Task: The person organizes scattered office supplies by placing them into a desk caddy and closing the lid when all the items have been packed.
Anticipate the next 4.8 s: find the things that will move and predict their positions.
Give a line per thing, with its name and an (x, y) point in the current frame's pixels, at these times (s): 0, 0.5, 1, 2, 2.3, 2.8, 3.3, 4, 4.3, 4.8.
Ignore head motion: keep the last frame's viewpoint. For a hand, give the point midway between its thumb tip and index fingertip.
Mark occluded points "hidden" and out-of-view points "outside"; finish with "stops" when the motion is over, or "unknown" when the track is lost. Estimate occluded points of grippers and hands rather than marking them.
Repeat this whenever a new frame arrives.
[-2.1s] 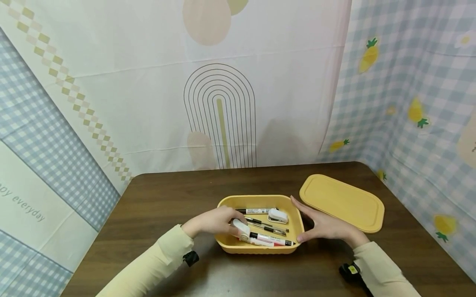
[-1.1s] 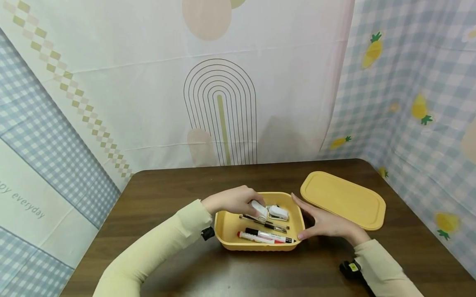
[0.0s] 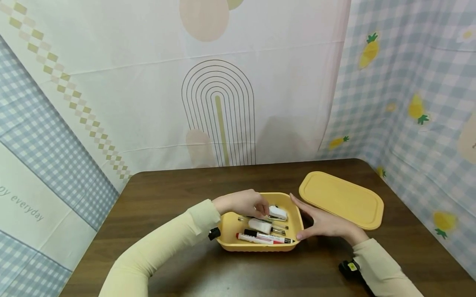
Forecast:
left hand: (267, 216) (266, 210) (260, 198) (226, 180) (220, 187) (220, 203) (216, 211) stops

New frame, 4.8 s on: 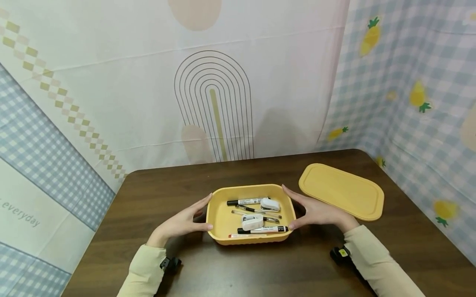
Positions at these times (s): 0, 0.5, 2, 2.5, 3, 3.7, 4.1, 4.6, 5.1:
yellow plastic lid: (341, 191) (341, 191) (341, 191) (341, 191) (341, 191) (340, 192) (334, 190) stops
left hand: (214, 209) (215, 208) (278, 138) (292, 146) (301, 164) (303, 173) (303, 172) (299, 169) (297, 170)
right hand: (288, 204) (289, 204) (380, 164) unknown

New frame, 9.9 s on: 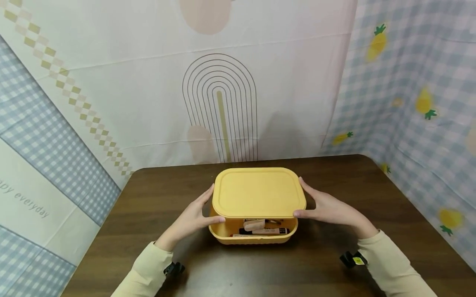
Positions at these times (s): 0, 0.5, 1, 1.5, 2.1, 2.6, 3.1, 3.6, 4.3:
yellow plastic caddy box: (253, 226) (253, 226) (253, 226) (253, 226) (253, 226) (253, 226) (253, 226) (255, 234) (257, 216)
yellow plastic lid: (259, 192) (258, 202) (254, 206) (253, 210) (253, 211) (253, 211) (253, 212) (254, 210) (258, 193)
left hand: (222, 200) (221, 208) (218, 212) (217, 217) (216, 220) (216, 214) (223, 212) (225, 209) (231, 192)
right hand: (299, 194) (295, 201) (293, 206) (292, 209) (291, 211) (291, 208) (285, 207) (286, 205) (289, 190)

